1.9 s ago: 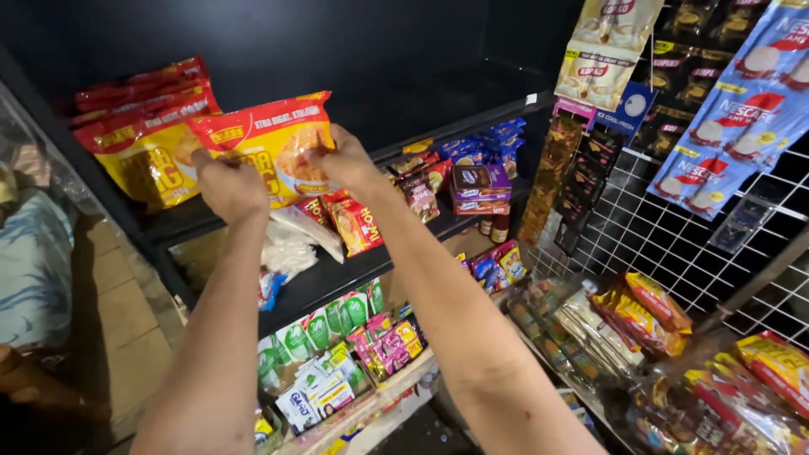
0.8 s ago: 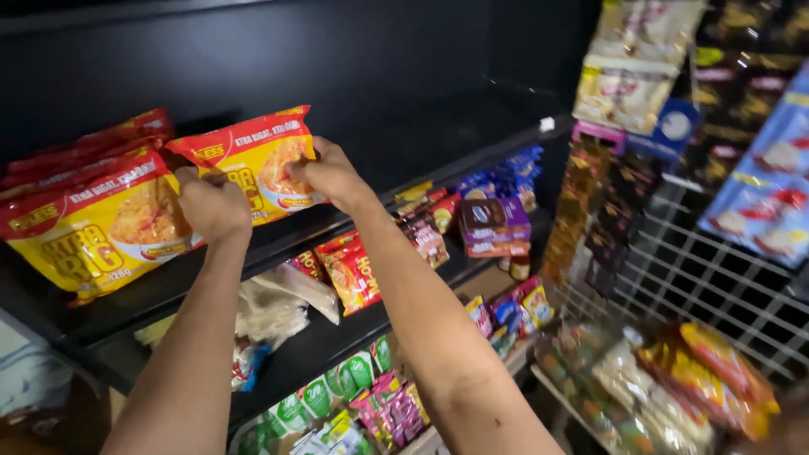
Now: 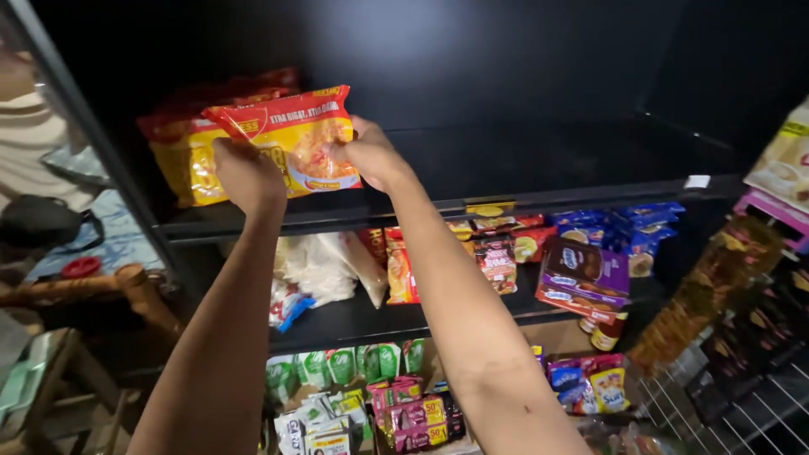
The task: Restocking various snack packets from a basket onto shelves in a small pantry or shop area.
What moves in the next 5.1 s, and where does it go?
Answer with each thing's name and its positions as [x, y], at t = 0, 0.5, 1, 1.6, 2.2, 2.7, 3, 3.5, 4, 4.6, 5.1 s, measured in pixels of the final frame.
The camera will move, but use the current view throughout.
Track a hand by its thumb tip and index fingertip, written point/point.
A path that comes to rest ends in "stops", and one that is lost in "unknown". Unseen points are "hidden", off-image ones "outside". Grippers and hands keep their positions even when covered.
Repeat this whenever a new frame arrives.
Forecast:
yellow and red Xtra Big noodle pack: [286, 144] [272, 150] [266, 152] [226, 150] [209, 159] [213, 157] [218, 157] [238, 162] [238, 162] hidden hidden
left hand: [245, 149]/[240, 148] [228, 151]/[213, 147] [215, 149]/[204, 152] [228, 147]/[183, 144] [208, 142]/[155, 146] [211, 146]/[161, 142] [215, 146]/[163, 149] [352, 142]/[327, 114] [425, 154]/[409, 144] [558, 231]/[543, 220] [630, 367]/[612, 354]
right hand: [322, 147]/[321, 125] [306, 155]/[306, 133] [305, 156]/[309, 140] [292, 168]/[275, 140] [272, 181]/[256, 154] [283, 190]/[275, 174] [288, 182]/[281, 164] [373, 161]/[373, 153] [444, 176]/[446, 158] [555, 233]/[578, 237] [647, 383]/[673, 384]

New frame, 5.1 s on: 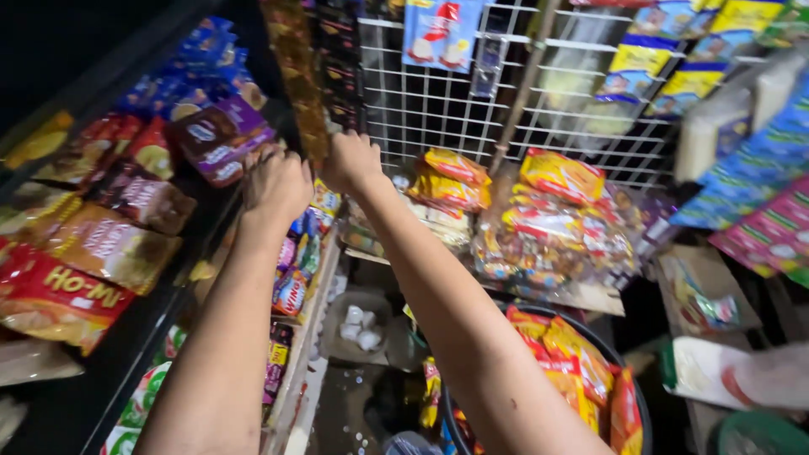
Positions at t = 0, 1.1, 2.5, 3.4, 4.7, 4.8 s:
red chocolate pretzels packet: hidden hidden outside outside [400, 439] [412, 441]
left hand: [308, 163]/[294, 166] [403, 266]/[390, 255] outside/[386, 448] [387, 450]/[396, 429] [398, 416]/[396, 416] [409, 418]/[405, 419]
right hand: [325, 163]/[337, 149] [444, 266]/[448, 255] outside outside/[406, 432] [419, 431]/[417, 438] [433, 439]/[430, 446]

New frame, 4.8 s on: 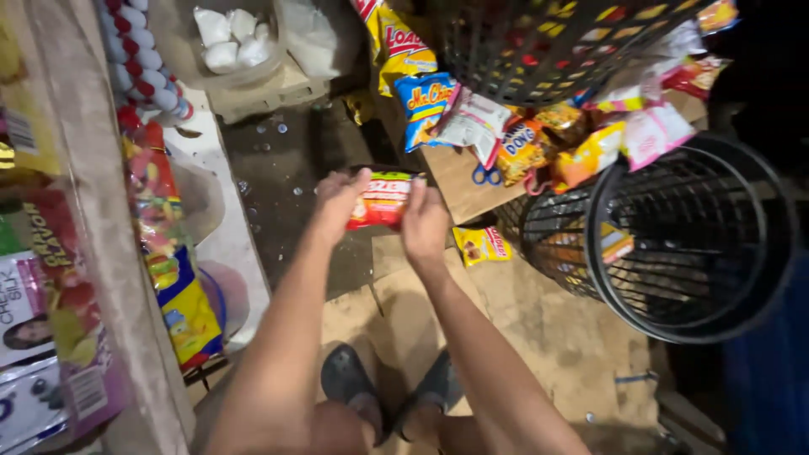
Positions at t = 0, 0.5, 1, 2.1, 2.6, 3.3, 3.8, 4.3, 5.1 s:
red chocolate pretzels packet: [380, 201] [453, 221] stops
yellow Loaded snack packet: [359, 107] [359, 107] [359, 107] [359, 107] [359, 107] [284, 144] [306, 246] [467, 172] [496, 198]
left hand: [366, 173]/[359, 182] [435, 215]/[420, 188] [329, 187]/[327, 167] [305, 175]/[307, 168] [305, 172]/[306, 165] [290, 172]/[292, 144] [318, 239]/[321, 220] [447, 175]/[434, 145] [504, 269]/[524, 233]
right hand: [419, 180]/[413, 200] [473, 236]/[501, 236] [341, 203]/[353, 167] [326, 188]/[345, 165] [330, 173]/[334, 167] [294, 159]/[302, 154] [320, 219]/[331, 221] [498, 183]/[505, 175] [530, 262]/[544, 237]

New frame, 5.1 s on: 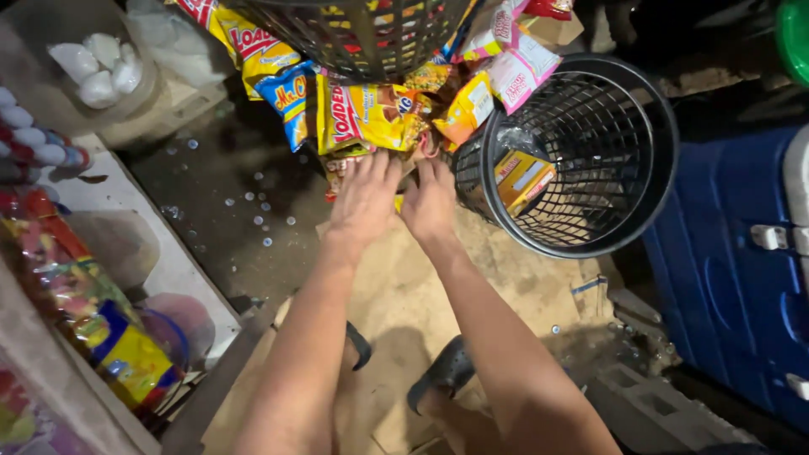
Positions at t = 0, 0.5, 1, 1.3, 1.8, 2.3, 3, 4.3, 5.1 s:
yellow Loaded snack packet: [398, 202] [398, 202] [398, 202] [438, 207] [432, 216] [432, 192] [437, 93] [470, 35] outside
left hand: [387, 201]/[393, 160] [413, 254]/[422, 229] [421, 246]/[421, 203] [428, 238]/[424, 199] [412, 227]/[419, 206] [398, 210]/[390, 164] [396, 96]/[385, 119] [400, 81]/[399, 77] outside
right hand: [414, 187]/[419, 158] [422, 251]/[436, 217] [421, 238]/[450, 203] [435, 219]/[457, 203] [443, 215]/[438, 221] [463, 201]/[458, 205] [483, 89]/[482, 101] [475, 10]/[510, 10] outside

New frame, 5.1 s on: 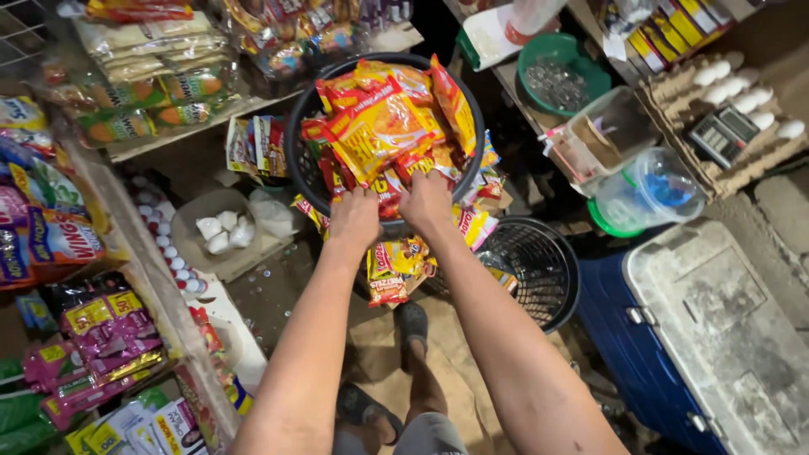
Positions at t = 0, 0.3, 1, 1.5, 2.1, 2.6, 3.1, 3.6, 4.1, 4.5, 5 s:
yellow and red Xtra Big noodle pack: [377, 131] [377, 131] [358, 113] [309, 98] [88, 118] outside outside outside hidden hidden hidden
left hand: [372, 220]/[369, 201] [357, 205]/[351, 180] [323, 142]/[323, 141] [259, 117]/[265, 124] [25, 152]/[33, 161] outside outside outside unknown
right hand: [406, 192]/[415, 180] [388, 177]/[397, 162] [391, 114]/[405, 104] [344, 91]/[348, 101] [155, 89]/[173, 108] outside outside outside unknown

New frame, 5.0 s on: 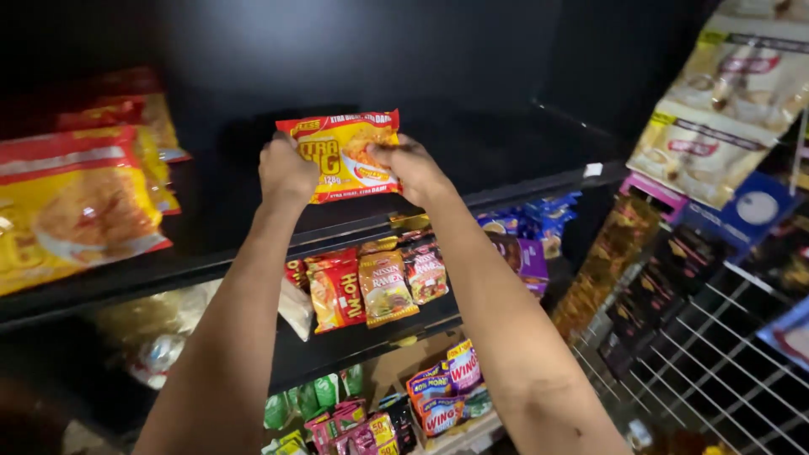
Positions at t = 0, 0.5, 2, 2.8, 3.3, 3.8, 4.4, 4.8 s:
yellow and red Xtra Big noodle pack: [341, 157] [340, 154] [289, 119] [243, 112] [200, 107] [198, 70] [151, 71] [119, 61]
left hand: [303, 160]/[293, 145] [303, 163]/[274, 144] [194, 152]/[118, 144] [169, 113]/[131, 100] [129, 102]/[122, 96] [115, 90]/[115, 76] [74, 71]/[62, 52] [38, 46]/[13, 60]
right hand: [367, 147]/[368, 139] [365, 158]/[365, 137] [317, 124]/[326, 106] [292, 97]/[290, 104] [255, 91]/[252, 90] [252, 69]/[247, 66] [195, 67]/[190, 54] [168, 68]/[161, 50]

